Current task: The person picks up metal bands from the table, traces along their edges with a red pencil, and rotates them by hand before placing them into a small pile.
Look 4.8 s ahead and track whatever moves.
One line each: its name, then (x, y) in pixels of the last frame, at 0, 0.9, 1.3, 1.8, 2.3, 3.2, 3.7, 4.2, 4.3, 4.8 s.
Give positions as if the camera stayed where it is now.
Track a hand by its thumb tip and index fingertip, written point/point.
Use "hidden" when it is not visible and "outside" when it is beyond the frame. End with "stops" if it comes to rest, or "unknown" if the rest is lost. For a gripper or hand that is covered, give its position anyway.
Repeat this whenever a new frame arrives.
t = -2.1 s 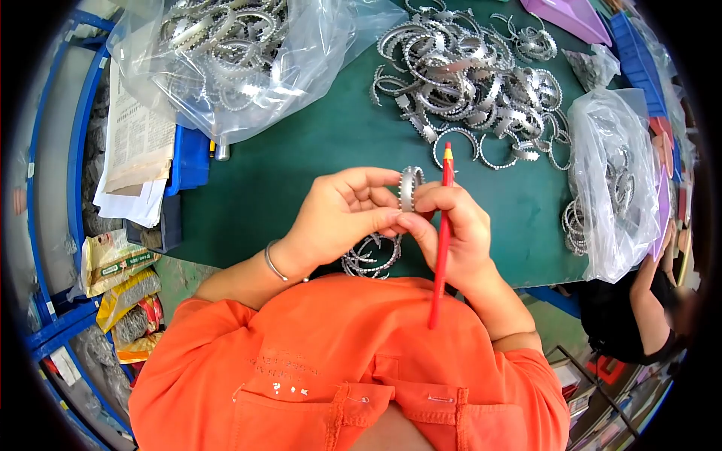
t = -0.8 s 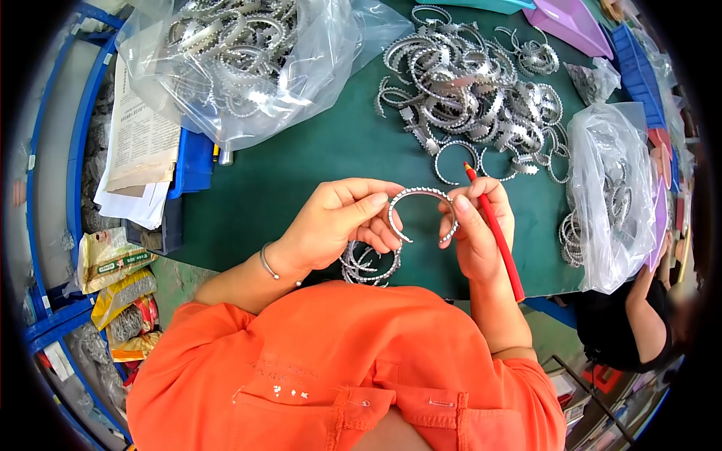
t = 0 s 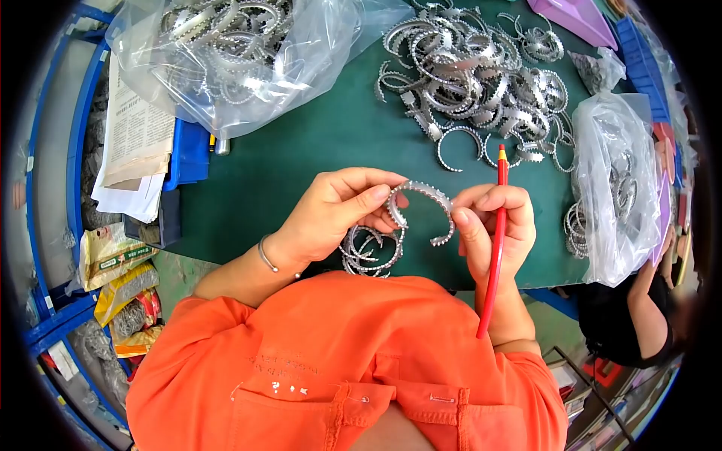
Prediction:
red pencil: (498, 240) (501, 257) (497, 248) (501, 246) (494, 237) (504, 233) (466, 205) (498, 222) stops
serrated silver metal band: (421, 210) (417, 212) (423, 208) (422, 204) (424, 200) outside hidden hidden hidden hidden
serrated silver metal band: (459, 148) (459, 148) (459, 148) (459, 148) (459, 148) (459, 148) (462, 159) (415, 209) (413, 211) (431, 190)
left hand: (381, 183)/(403, 182) (384, 211)/(391, 172) (379, 204)/(381, 184) (383, 206)/(382, 185) (380, 206)/(371, 178) (253, 20)/outside (348, 80)/(356, 55) (410, 200)/(415, 196) (411, 199)/(416, 190) (402, 210)/(413, 171)
right hand: (457, 212)/(486, 202) (440, 240)/(484, 233) (453, 221)/(486, 213) (449, 225)/(491, 206) (448, 213)/(485, 194) (481, 190)/(484, 179) (454, 185)/(463, 173) (456, 190)/(465, 182) (446, 194)/(460, 182) (468, 178)/(480, 179)

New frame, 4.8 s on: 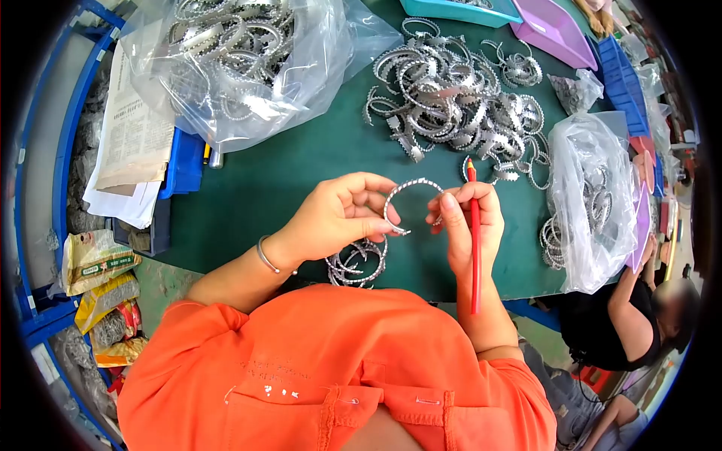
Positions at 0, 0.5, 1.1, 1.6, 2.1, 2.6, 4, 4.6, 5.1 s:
red pencil: (475, 235) (473, 240) (477, 245) (475, 243) (473, 230) (480, 224) (478, 246) (478, 257) (472, 247)
serrated silver metal band: (413, 206) (404, 218) (406, 221) (404, 220) (403, 200) (406, 209) (402, 214) (398, 228) (400, 216)
left hand: (386, 225)/(396, 190) (368, 215)/(389, 188) (370, 217)/(390, 195) (369, 217)/(388, 192) (371, 207)/(376, 177) (370, 211)/(384, 196) (364, 214)/(374, 210) (364, 223)/(372, 201) (379, 233)/(381, 198)
right hand: (447, 196)/(458, 197) (438, 204)/(447, 206) (441, 208)/(453, 211) (436, 209)/(448, 210) (432, 206)/(450, 199) (446, 202)/(453, 201) (437, 221)/(459, 212) (418, 256)/(461, 238) (424, 235)/(460, 216)

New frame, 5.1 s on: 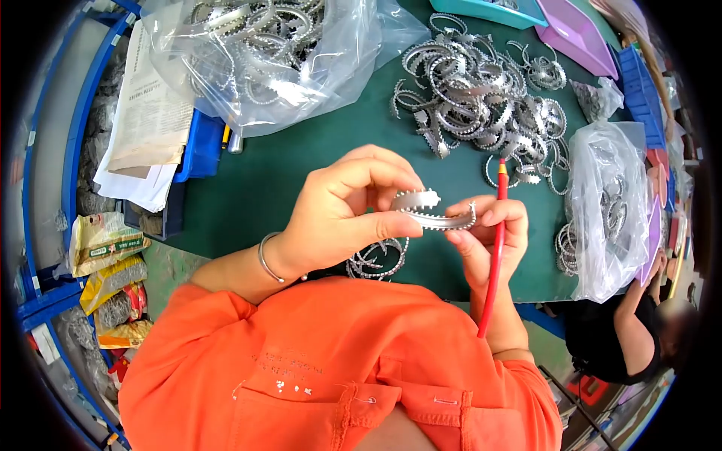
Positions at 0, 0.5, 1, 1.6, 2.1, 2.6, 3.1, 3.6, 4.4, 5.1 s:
red pencil: (496, 248) (498, 258) (465, 219) (478, 209) (476, 227) (492, 243) (487, 246) (499, 249) stops
serrated silver metal band: (433, 212) (448, 158) hidden hidden hidden hidden hidden hidden hidden hidden
serrated silver metal band: hidden hidden (436, 136) (442, 159) (430, 173) (414, 205) (421, 213) (434, 206) stops
left hand: (408, 228)/(413, 192) (417, 182)/(432, 126) outside (421, 188)/(429, 110) (414, 164)/(418, 144) (396, 181)/(409, 187) (405, 196)/(414, 189) (403, 216)/(414, 182) (398, 210)/(414, 179) (404, 209)/(413, 193)
right hand: (449, 233)/(487, 216) (464, 219)/(491, 222) (459, 193)/(464, 185) (460, 173)/(473, 174) (456, 188)/(470, 185) (465, 203)/(474, 201) (449, 210)/(469, 209) (470, 208)/(486, 213) (461, 221)/(486, 220) (468, 208)/(493, 215)

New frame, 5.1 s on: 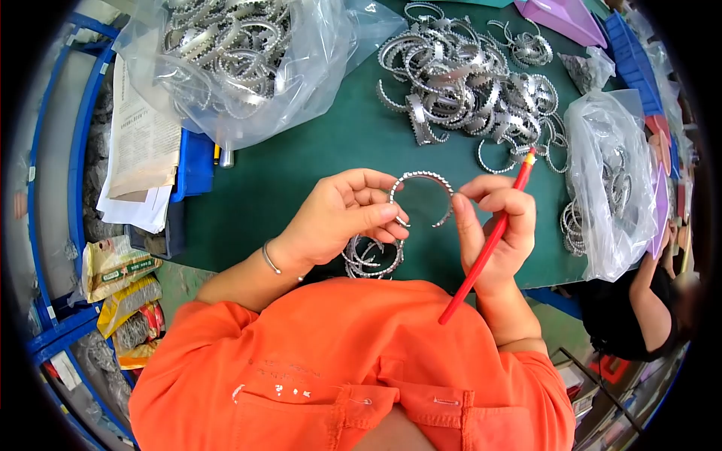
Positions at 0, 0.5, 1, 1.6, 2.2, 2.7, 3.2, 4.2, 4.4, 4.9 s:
red pencil: (492, 239) (457, 235) (446, 222) (429, 211) (427, 212) (456, 207) (469, 196) (466, 202) (462, 201) (451, 195)
serrated silver metal band: (422, 200) (418, 186) (395, 184) (397, 213) (398, 212) (381, 187) (382, 185) (375, 178) (381, 187) (385, 192)
left hand: (391, 206)/(400, 188) (408, 226)/(408, 165) (395, 203)/(403, 160) (377, 199)/(389, 185) unknown
right hand: (457, 198)/(482, 203) (418, 205)/(436, 205) (401, 187)/(417, 184) (393, 186)/(407, 179) (390, 190)/(402, 179) (424, 157)/(426, 122) (432, 159)/(430, 128) (433, 170)/(430, 160) (423, 170)/(420, 171) (412, 173)/(412, 180)

